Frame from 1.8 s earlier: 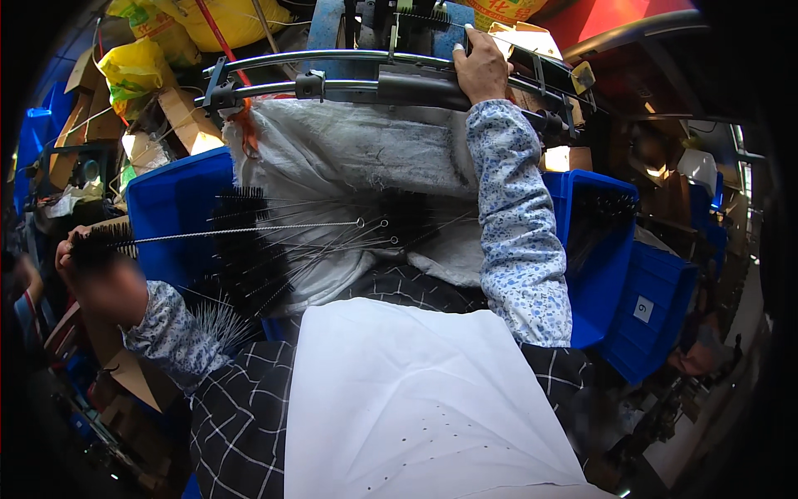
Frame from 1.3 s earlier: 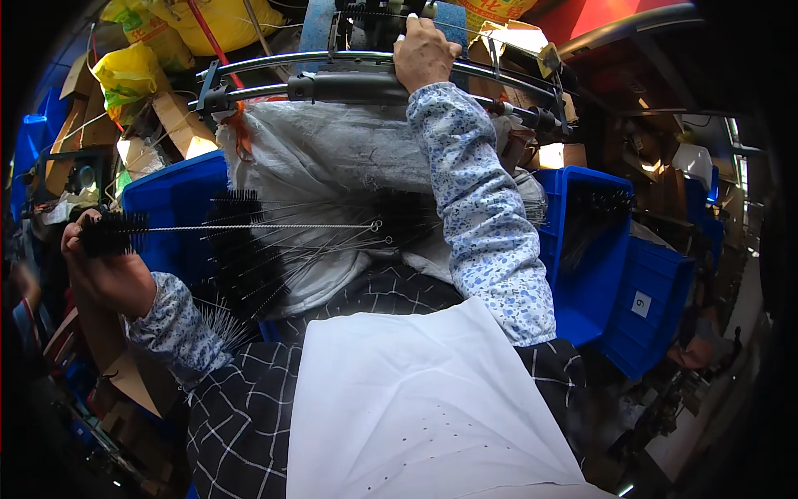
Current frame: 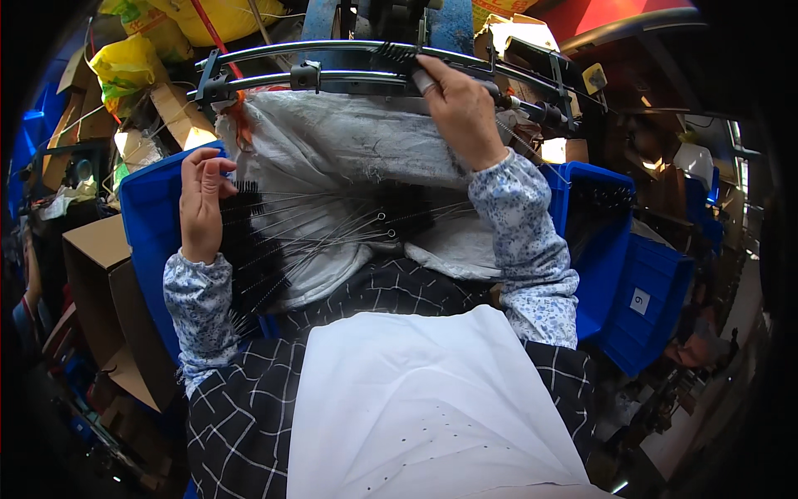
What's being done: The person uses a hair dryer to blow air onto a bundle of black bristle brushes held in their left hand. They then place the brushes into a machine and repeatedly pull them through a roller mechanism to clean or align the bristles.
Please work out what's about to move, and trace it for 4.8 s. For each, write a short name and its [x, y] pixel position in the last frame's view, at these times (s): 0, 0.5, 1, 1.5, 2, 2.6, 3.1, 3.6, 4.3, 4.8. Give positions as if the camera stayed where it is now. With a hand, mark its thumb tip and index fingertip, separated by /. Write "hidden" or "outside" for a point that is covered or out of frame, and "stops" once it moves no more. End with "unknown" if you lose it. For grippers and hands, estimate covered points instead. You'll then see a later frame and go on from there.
black bristle wire brush: [405, 60] [449, 21] [456, 14] [422, 7] [395, 2] [462, 16] hidden hidden hidden hidden
black bristle wire brush: hidden [231, 211] [142, 208] [100, 234] [118, 209] [182, 143] [346, 142] [440, 18] [438, 16] [454, 16]
black bristle wire brush: hidden hidden hidden hidden hidden hidden hidden [237, 196] [133, 191] [136, 190]
dark cylindrical sliding machine carriage: [451, 85] [451, 85] [451, 85] [415, 79] [373, 78] [448, 83] stops
left hand: [217, 166]/[226, 159] [202, 206]/[200, 215] [89, 218]/[95, 202] [67, 240]/[61, 234] [78, 216]/[68, 215] [116, 156]/[122, 139] [277, 147]/[283, 140] [207, 186]/[205, 193] [79, 211]/[85, 196] [79, 209]/[83, 193]
right hand: [418, 85]/[417, 74] [460, 30]/[461, 18] [483, 41]/[497, 23] [450, 35]/[463, 17] [417, 29]/[428, 11] [512, 38]/[511, 34] [386, 133]/[379, 118] [455, 30]/[451, 16] [454, 27]/[445, 15] [472, 44]/[489, 25]

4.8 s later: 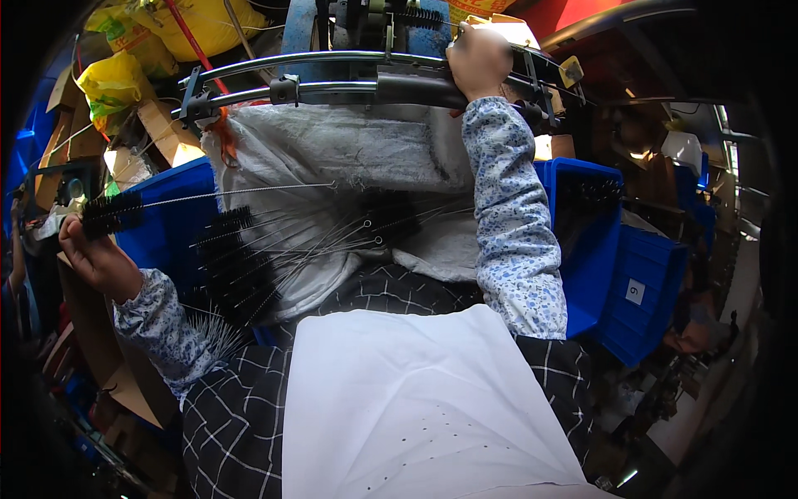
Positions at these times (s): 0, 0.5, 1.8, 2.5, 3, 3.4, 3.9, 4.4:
black bristle wire brush: [430, 20] [389, 13] hidden hidden hidden hidden hidden hidden
black bristle wire brush: [126, 210] [99, 231] [299, 135] [416, 26] [419, 23] [416, 14] [405, 15] [370, 11]
black bristle wire brush: hidden hidden hidden [236, 222] [157, 205] [118, 227] stops
dark cylindrical sliding machine carriage: [424, 90] [384, 86] [424, 88] [424, 88] [424, 88] [424, 88] [397, 89] [345, 87]
left hand: [72, 230]/[75, 214] [58, 258]/[57, 242] [233, 128]/[248, 122] [210, 224]/[209, 232] [113, 212]/[119, 202] [82, 240]/[73, 235] [81, 237]/[71, 230] [84, 228]/[74, 226]
right hand: [450, 47]/[466, 27] [418, 38]/[428, 21] [442, 144]/[427, 132] [431, 32]/[430, 22] [435, 33]/[432, 23] [443, 29]/[434, 13] [431, 41]/[444, 21] [386, 35]/[397, 17]

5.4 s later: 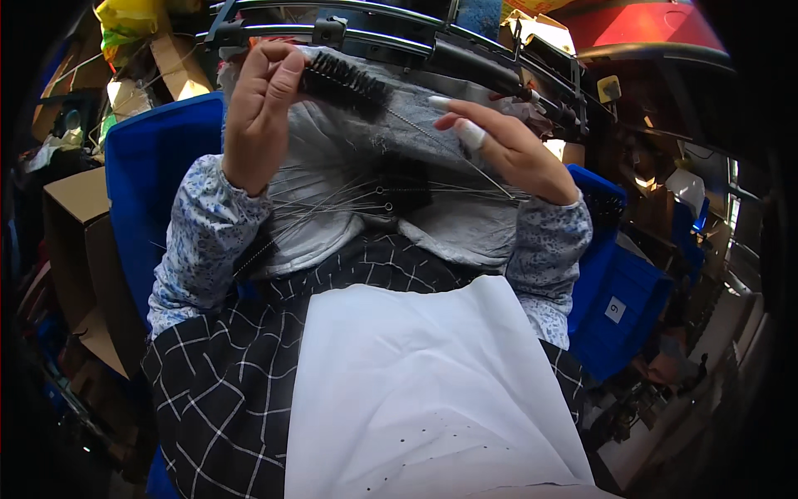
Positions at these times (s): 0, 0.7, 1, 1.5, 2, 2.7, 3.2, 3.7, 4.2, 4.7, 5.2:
black bristle wire brush: [357, 91] [484, 8] [484, 6] [481, 5] [489, 5] outside outside [504, 9] hidden hidden hidden
black bristle wire brush: hidden [222, 181] [186, 160] [136, 171] [142, 165] [126, 165] [130, 156] [194, 117] [367, 137] [486, 8] [482, 3]
pile of black bristle brushes: [266, 231] [266, 231] [266, 231] [266, 231] [266, 231] [266, 231] [266, 231] [266, 231] [266, 231] [237, 188] [247, 135]
dark cylindrical sliding machine carriage: [476, 65] [476, 65] [476, 65] [476, 65] [474, 69] [438, 53] [425, 50] [482, 70] stops
left hand: [289, 61]/[304, 61] [191, 177]/[190, 184] [142, 163]/[147, 160] [78, 195]/[82, 180] [83, 183]/[86, 169] [68, 190]/[69, 177] [69, 185]/[71, 170] [119, 124]/[126, 106] [340, 149]/[333, 119] [266, 222]/[288, 165] [268, 158]/[258, 118]
right hand: [465, 131]/[448, 106] [494, 19]/[498, 10] [495, 20]/[495, 8] [492, 18]/[492, 8] [503, 24]/[518, 6] [479, 16]/[492, 5] [468, 14]/[478, 5] [544, 34]/[545, 30] [400, 139]/[388, 130] [494, 17]/[498, 8] [495, 16]/outside

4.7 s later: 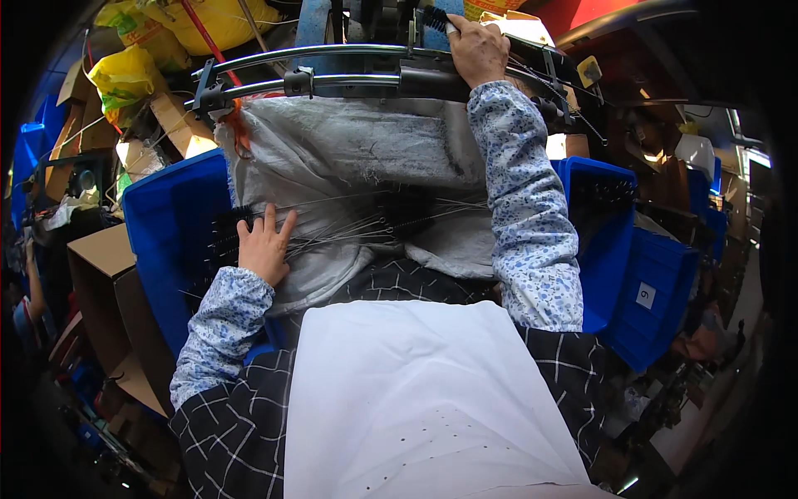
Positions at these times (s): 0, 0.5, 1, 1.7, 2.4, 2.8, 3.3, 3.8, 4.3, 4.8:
black bristle wire brush: [440, 20] [435, 15] [448, 12] [400, 6] [458, 13] [476, 95] hidden hidden hidden hidden
black bristle wire brush: hidden hidden [238, 188] [122, 241] [142, 210] [250, 153] [458, 34] [443, 22] [455, 18] [421, 10]
black bristle wire brush: hidden hidden hidden hidden hidden hidden hidden [249, 199] [109, 220] [121, 226]
pile of black bristle brushes: [247, 237] [243, 192] stops
dark cylindrical sliding machine carriage: [445, 84] [445, 84] [443, 85] [382, 79] [454, 87] [454, 87] [454, 87] [454, 87] [449, 88] [411, 82]
left hand: [280, 264]/[290, 210] [268, 208]/[251, 174] [212, 189]/[213, 185] [78, 266]/[74, 247] [94, 235]/[91, 214] [185, 153]/[188, 136] [223, 189]/[219, 185] [225, 195]/[224, 201] [83, 230]/[82, 219] [97, 233]/[84, 226]
right hand: [450, 26]/[452, 16] [451, 25]/[445, 9] [470, 43]/[484, 23] [420, 29]/[432, 10] [489, 29]/[498, 20] [526, 112]/[519, 97] [465, 47]/[466, 36] [462, 31]/[458, 19] [479, 36]/[489, 17] [445, 33]/[458, 15]

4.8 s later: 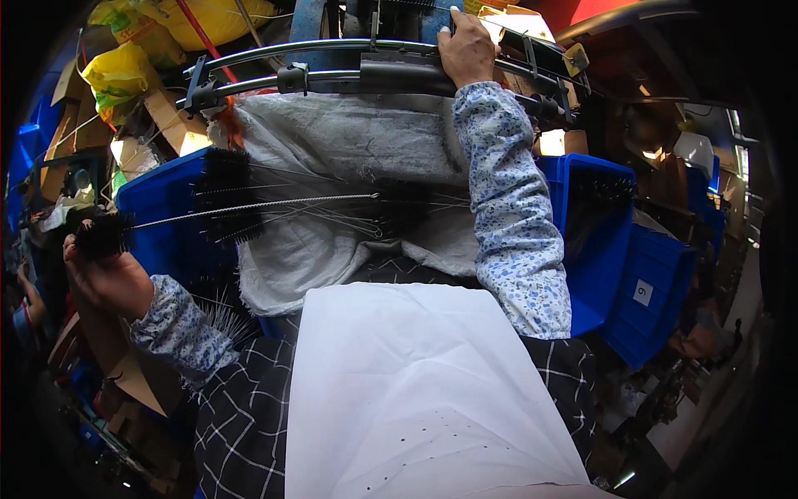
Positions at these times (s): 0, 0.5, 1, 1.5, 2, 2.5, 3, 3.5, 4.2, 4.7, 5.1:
black bristle wire brush: [418, 4] outside [451, 8] hidden hidden hidden hidden hidden hidden hidden hidden
black bristle wire brush: [115, 231] [142, 204] [172, 165] [357, 135] [440, 14] [437, 12] [443, 8] [425, 4] outside [447, 6] [416, 161]
black bristle wire brush: hidden hidden hidden hidden [224, 192] [154, 193] [133, 224] [124, 225] [133, 216] [170, 170] [306, 135]
dark cylindrical sliding machine carriage: [407, 77] [355, 76] [444, 80] [444, 80] [444, 80] [444, 80] [444, 80] [420, 77] [357, 76] [443, 79] [443, 79]
left hand: [91, 239]/[77, 233] [89, 229]/[90, 209] [112, 184]/[116, 167] [289, 127]/[301, 120] [197, 189]/[197, 197] [107, 203]/[116, 193] [78, 247]/[86, 235] [75, 248]/[72, 236] [77, 236]/[84, 224] [108, 188]/[112, 175] [236, 128]/[252, 125]
right hand: [442, 27]/[456, 9] [406, 19]/[415, 1] [491, 18]/[497, 14] [404, 155]/[394, 129] [453, 23]/[455, 10] [450, 21]/[449, 8] [464, 21]/[464, 2] [454, 32]/[465, 11] [401, 26]/[413, 5] [489, 17]/[493, 13] [461, 148]/[451, 123]

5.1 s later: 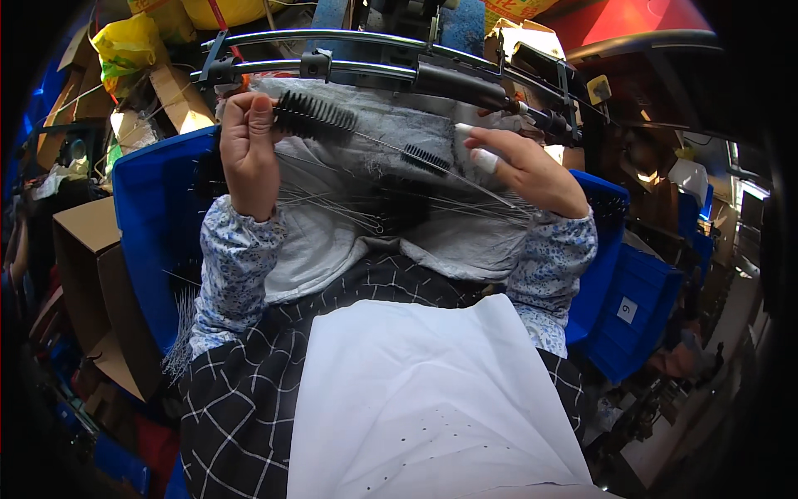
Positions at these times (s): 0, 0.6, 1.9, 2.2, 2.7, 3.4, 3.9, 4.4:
black bristle wire brush: [327, 121] [461, 21] [435, 2] outside [469, 15] hidden hidden hidden
black bristle wire brush: hidden [238, 217] [124, 223] [139, 208] [150, 192] [347, 144] [463, 20] [457, 8]
black bristle wire brush: hidden hidden hidden hidden hidden hidden [237, 197] [203, 189]
dark cylindrical sliding machine carriage: [460, 86] [460, 86] [417, 75] [373, 69] [462, 85] stops
left hand: [257, 104]/[272, 104] [207, 215]/[205, 219] [86, 245]/[79, 234] [93, 231]/[88, 219] [108, 208]/[104, 197] [293, 134]/[297, 125] [214, 194]/[211, 201] [157, 186]/[164, 183]
right hand: [475, 151]/[466, 127] [475, 32]/[475, 20] [458, 35]/[472, 18] [419, 25]/[433, 9] [499, 37]/[505, 27] [378, 159]/[374, 138] [474, 30]/[478, 21] [475, 29]/[472, 9]

